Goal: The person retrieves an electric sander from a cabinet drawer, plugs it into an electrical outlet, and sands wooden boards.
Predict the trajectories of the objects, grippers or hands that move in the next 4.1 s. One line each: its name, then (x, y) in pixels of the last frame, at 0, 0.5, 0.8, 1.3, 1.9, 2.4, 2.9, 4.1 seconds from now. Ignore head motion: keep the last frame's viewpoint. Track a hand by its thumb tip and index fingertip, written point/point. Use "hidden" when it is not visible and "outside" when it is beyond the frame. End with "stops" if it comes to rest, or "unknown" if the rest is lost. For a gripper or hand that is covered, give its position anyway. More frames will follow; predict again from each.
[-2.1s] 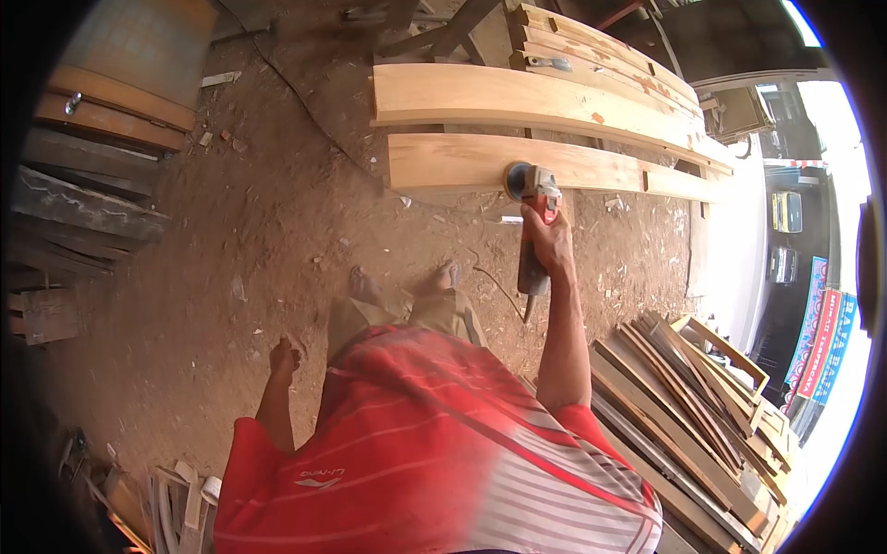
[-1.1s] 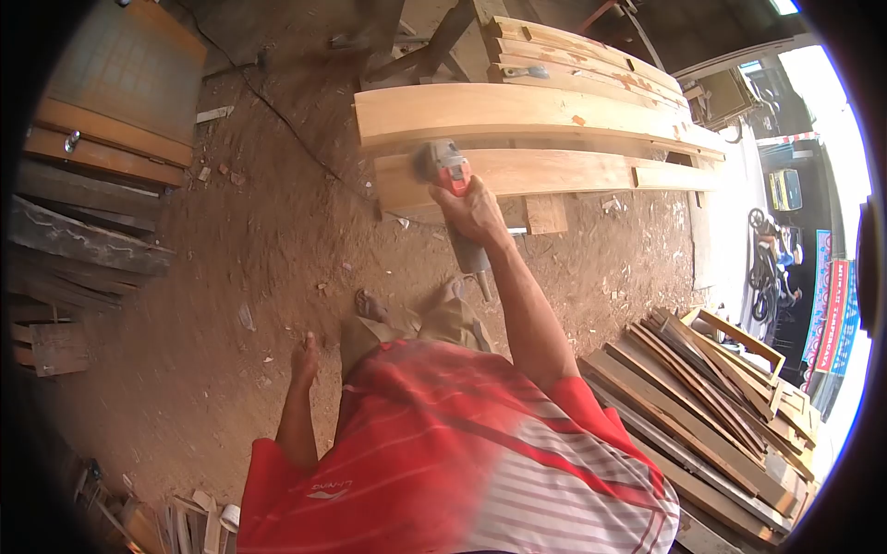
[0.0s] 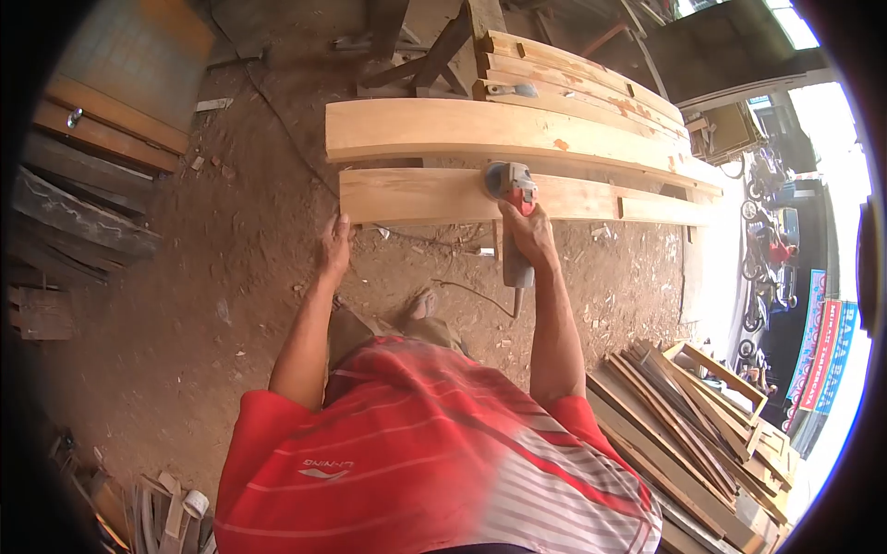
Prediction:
red and grey electric disc sander: (518, 211) (484, 211) (559, 210) (554, 214) (524, 230) (537, 242) (476, 232) (627, 237)
left hand: (344, 214)/(341, 213) (345, 216)/(342, 216) (343, 215)/(343, 214) (344, 214)/(346, 213) (282, 290)/(291, 292) (287, 315)/(292, 320) (287, 287)/(296, 291) (349, 211)/(331, 213)
right hand: (504, 206)/(516, 210) (468, 212)/(479, 214) (550, 204)/(553, 211) (545, 208)/(551, 214) (511, 226)/(520, 230) (526, 235)/(533, 239) (457, 232)/(480, 236) (623, 230)/(619, 239)

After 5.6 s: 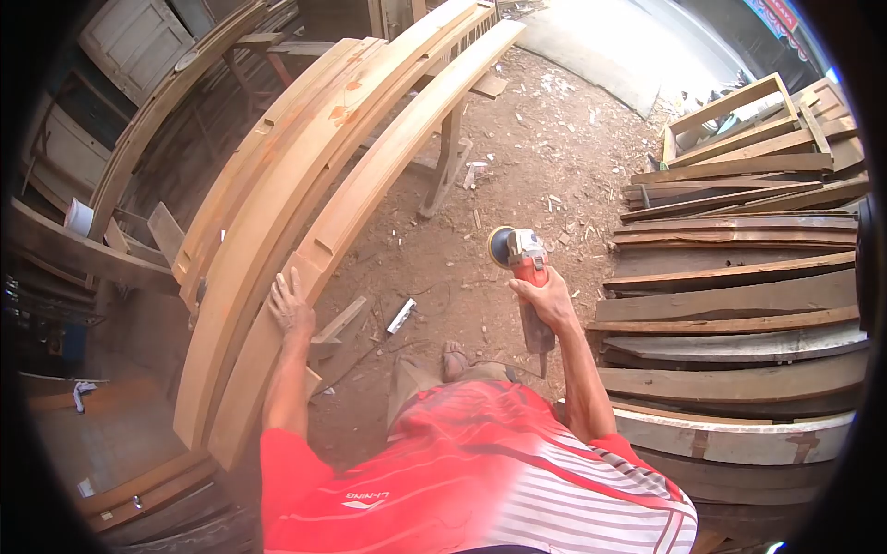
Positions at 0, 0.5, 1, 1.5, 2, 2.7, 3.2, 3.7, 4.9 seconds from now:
red and grey electric disc sander: (532, 277) (510, 253) (421, 222) (329, 233) (307, 261) (288, 295) (270, 328) (266, 331) (329, 232)
long notched wooden board: (340, 222) (333, 247) (335, 246) (315, 281) (315, 281) (306, 293) (309, 311) (304, 316) (324, 271)
left hand: (304, 307)/(290, 268) (300, 313)/(294, 286) (284, 318)/(265, 291) (293, 433)/(282, 430) (387, 488)/(379, 486) (237, 442)/(199, 441) (251, 436)/(219, 433) stops
right hand: (513, 285)/(526, 278) (493, 262)/(507, 256) (405, 230)/(423, 217) (315, 250)/(341, 226) (292, 277)/(314, 249) (275, 312)/(302, 288) (260, 345)/(278, 311) (260, 351)/(279, 317) (313, 246)/(340, 225)

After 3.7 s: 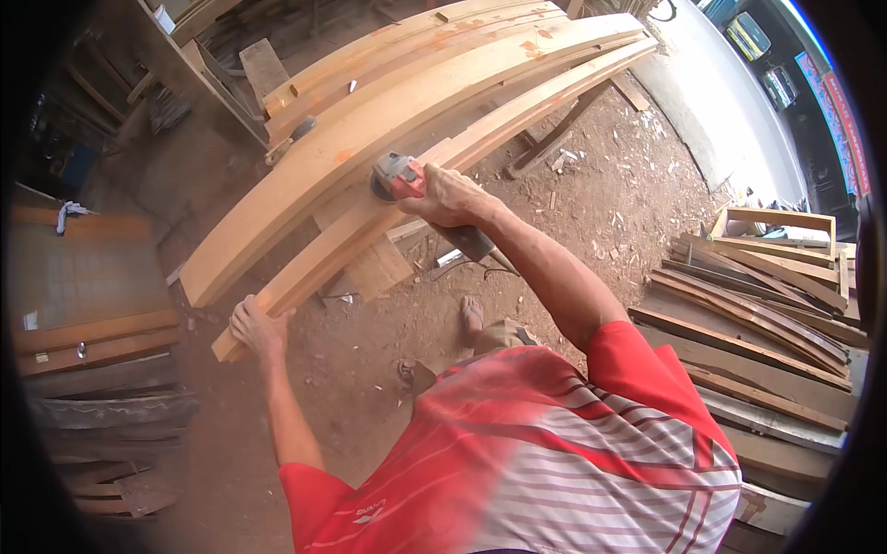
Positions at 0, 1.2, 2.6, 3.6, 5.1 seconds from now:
red and grey electric disc sander: (419, 191) (520, 135) (529, 117) (565, 95) (649, 93)
long notched wooden board: (381, 211) (424, 177) (424, 179) (459, 154) (504, 137)
left hand: (287, 313)/(252, 298) (286, 315)/(249, 296) (420, 198)/(395, 173) (419, 200)/(390, 174) (552, 136)/(522, 94)
right hand: (407, 208)/(434, 185) (509, 138)/(525, 136) (529, 124)/(540, 118) (560, 96)/(569, 101) (648, 92)/(647, 93)

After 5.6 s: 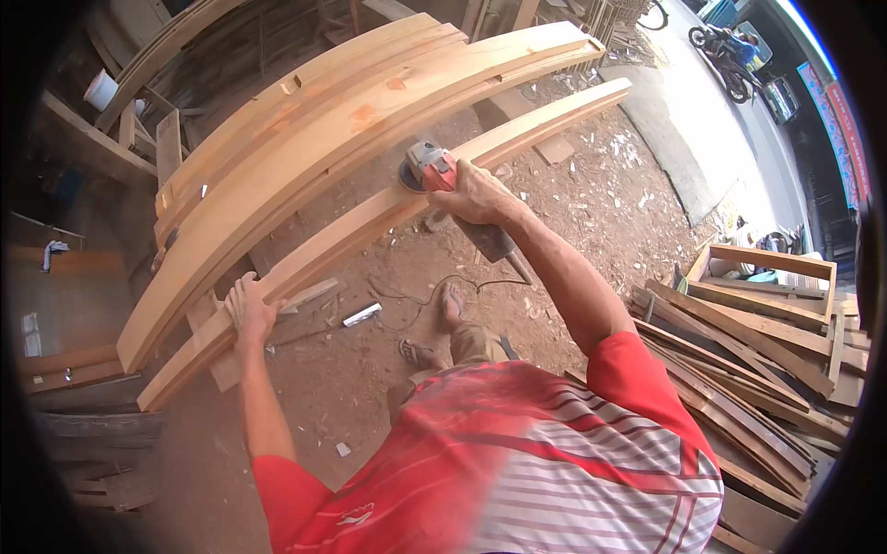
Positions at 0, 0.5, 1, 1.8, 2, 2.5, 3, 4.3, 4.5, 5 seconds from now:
red and grey electric disc sander: (448, 183) (516, 155) (495, 165) (497, 163) (559, 130) (590, 111) (588, 114) (534, 140) (571, 124) (627, 94)
long notched wooden board: (371, 217) (384, 206) (371, 217) (391, 206) (410, 192) (436, 184) (435, 181) (423, 184) (470, 157) (498, 145)
left hand: (280, 303)/(254, 277) (281, 302)/(257, 279) (283, 303)/(257, 283) (281, 304)/(256, 283) (281, 304)/(257, 282) (274, 311)/(255, 288) (279, 310)/(256, 287) (290, 299)/(256, 272) (396, 228)/(355, 172) (443, 195)/(425, 170)
right hand: (441, 195)/(466, 177) (502, 160)/(518, 162) (478, 172)/(498, 168) (484, 174)/(504, 169) (548, 134)/(560, 138) (585, 111)/(594, 116) (581, 116)/(588, 120) (530, 150)/(541, 146) (568, 132)/(576, 128) (624, 97)/(627, 102)

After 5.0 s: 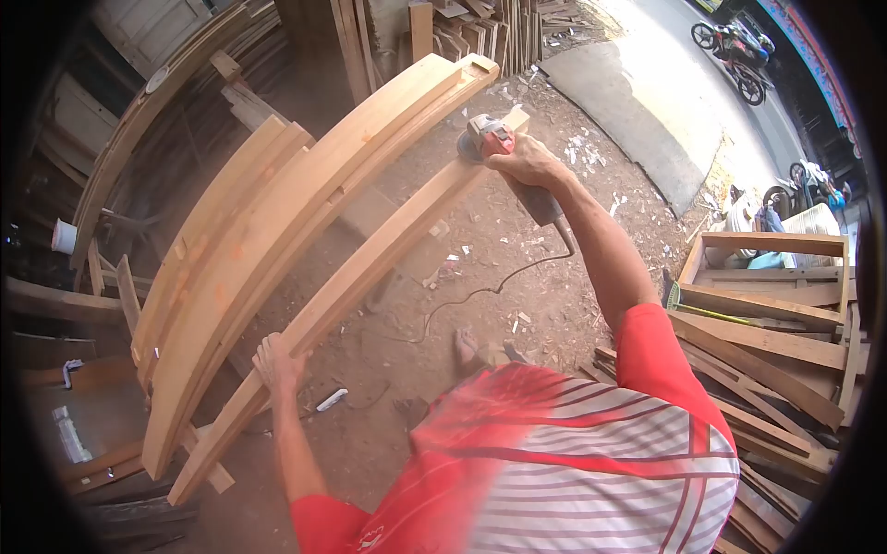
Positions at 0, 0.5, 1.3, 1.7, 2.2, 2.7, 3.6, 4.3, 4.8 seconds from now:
red and grey electric disc sander: (504, 152) (538, 124) (534, 128) (534, 120) (529, 123) (511, 130) (488, 158) (458, 183) (541, 118)
long notched wooden board: (358, 273) (367, 258) (372, 254) (367, 257) (365, 259) (357, 267) stops
right hand: (493, 165)/(511, 159) (527, 128)/(541, 127) (525, 136)/(537, 136) (526, 123)/(539, 129) (518, 129)/(532, 130) (498, 134)/(514, 135) (480, 171)/(497, 160) (456, 199)/(476, 178) (529, 120)/(545, 124)

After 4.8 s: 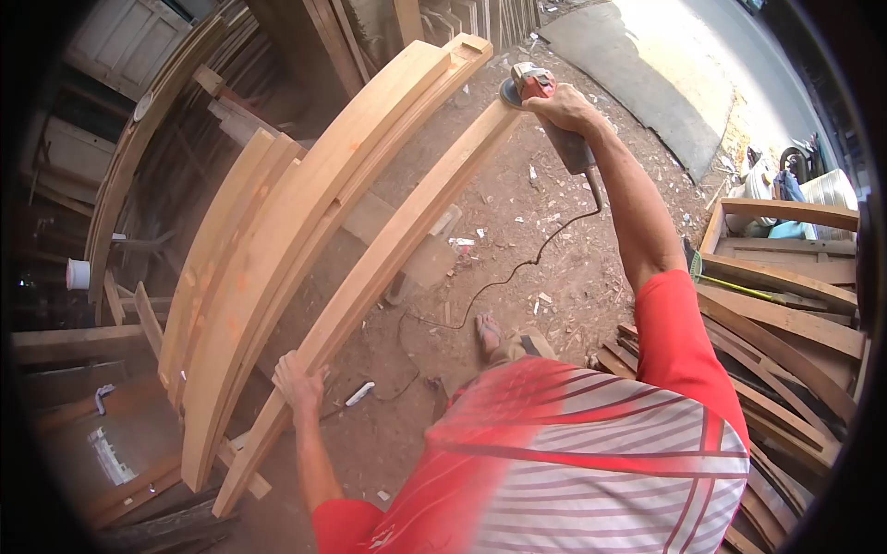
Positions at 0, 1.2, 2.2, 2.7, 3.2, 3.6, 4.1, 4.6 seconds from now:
red and grey electric disc sander: (543, 102) (341, 348) (357, 333) (515, 150) (512, 149) (368, 334) (292, 418) (383, 319)
long notched wooden board: (366, 280) (309, 361) (326, 336) (358, 290) (338, 322) (304, 365) (292, 388) (304, 368)
left hand: (323, 370)/(294, 352) (290, 419)/(265, 411) (289, 420)/(265, 414) (289, 420)/(264, 412) (288, 419)/(263, 408) (277, 440)/(241, 419) (267, 451)/(243, 443) (267, 452)/(243, 445)
right hand: (529, 107)/(548, 107) (336, 372)/(362, 334) (353, 359)/(381, 323) (498, 163)/(514, 147) (491, 156)/(507, 144) (351, 354)/(376, 318) (292, 435)/(306, 407) (361, 336)/(391, 309)

